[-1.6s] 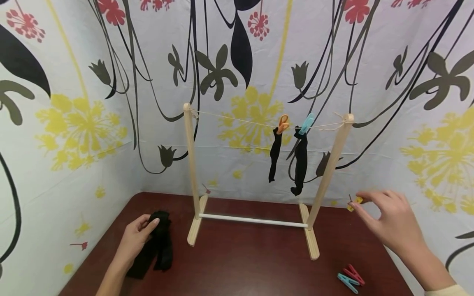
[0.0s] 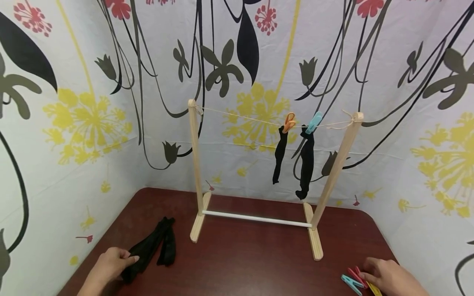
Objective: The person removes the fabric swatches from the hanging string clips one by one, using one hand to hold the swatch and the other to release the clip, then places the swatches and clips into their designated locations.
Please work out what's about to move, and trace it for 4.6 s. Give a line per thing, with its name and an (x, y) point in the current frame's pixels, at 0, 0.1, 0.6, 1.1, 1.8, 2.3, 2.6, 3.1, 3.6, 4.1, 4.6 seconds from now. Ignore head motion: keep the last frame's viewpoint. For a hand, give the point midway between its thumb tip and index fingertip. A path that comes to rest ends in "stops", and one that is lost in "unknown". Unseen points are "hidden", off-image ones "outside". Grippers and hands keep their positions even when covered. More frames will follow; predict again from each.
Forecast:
left hand: (138, 263) (136, 263) (135, 250) (131, 222) (161, 205) (178, 204) (193, 200) (224, 181) (251, 169) (273, 159) (288, 159)
right hand: (365, 277) (366, 277) (366, 276) (369, 261) (369, 218) (358, 201) (344, 188) (329, 159) (311, 136) (294, 121) (297, 116)

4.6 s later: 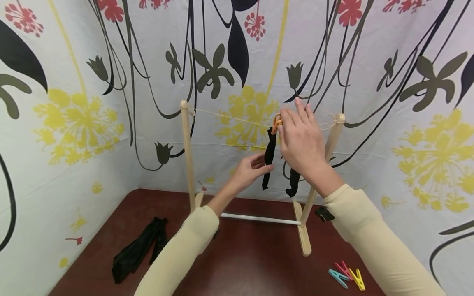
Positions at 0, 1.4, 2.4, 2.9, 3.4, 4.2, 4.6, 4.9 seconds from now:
orange clothespin: (276, 123) (276, 127) (279, 118) (297, 117) (309, 142) (331, 181) (345, 197) (352, 207)
black fabric swatch: (269, 158) (272, 164) (259, 165) (247, 181) (230, 185) (195, 188) (175, 202) (158, 213)
left hand: (277, 159) (276, 167) (263, 168) (254, 167) (238, 170) (201, 174) (182, 189) (165, 199)
right hand: (285, 117) (280, 121) (284, 112) (305, 113) (315, 141) (337, 182) (352, 200) (355, 207)

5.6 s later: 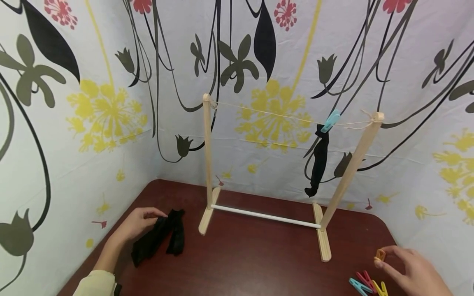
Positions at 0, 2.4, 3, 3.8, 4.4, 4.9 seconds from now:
orange clothespin: (380, 256) hidden (383, 284) stops
left hand: (168, 218) (176, 201) (194, 192) (230, 188) (260, 187) (277, 187)

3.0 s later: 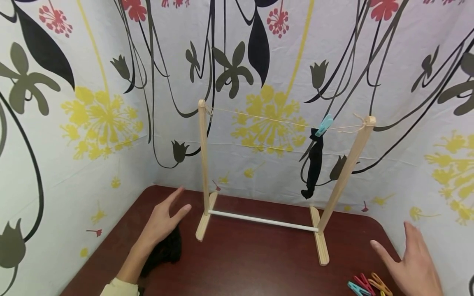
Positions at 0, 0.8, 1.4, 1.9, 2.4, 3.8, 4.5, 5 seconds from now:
left hand: (190, 197) (227, 192) (256, 191) (273, 191) (294, 193) (318, 189) (321, 195) (322, 200)
right hand: (397, 231) (392, 195) (369, 172) (362, 155) (349, 135) (327, 119) (331, 121) (332, 120)

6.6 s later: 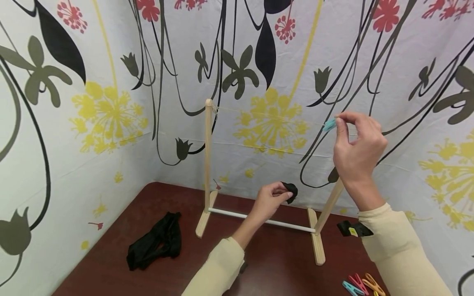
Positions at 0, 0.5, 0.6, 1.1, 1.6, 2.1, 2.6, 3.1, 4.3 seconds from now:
light blue clothespin: (330, 124) (333, 129) (332, 130) (346, 151) (349, 186) (350, 219) (351, 244) (360, 255) hidden
black fabric swatch: (290, 192) (277, 193) (274, 194) (248, 194) (216, 192) (196, 194) (174, 205) (164, 220) (164, 220)
left hand: (297, 194) (283, 196) (280, 197) (254, 195) (224, 191) (202, 192) (179, 205) (154, 232) (136, 248)
right hand: (343, 114) (347, 120) (347, 124) (357, 149) (354, 187) (353, 220) (351, 247) (359, 254) (364, 280)

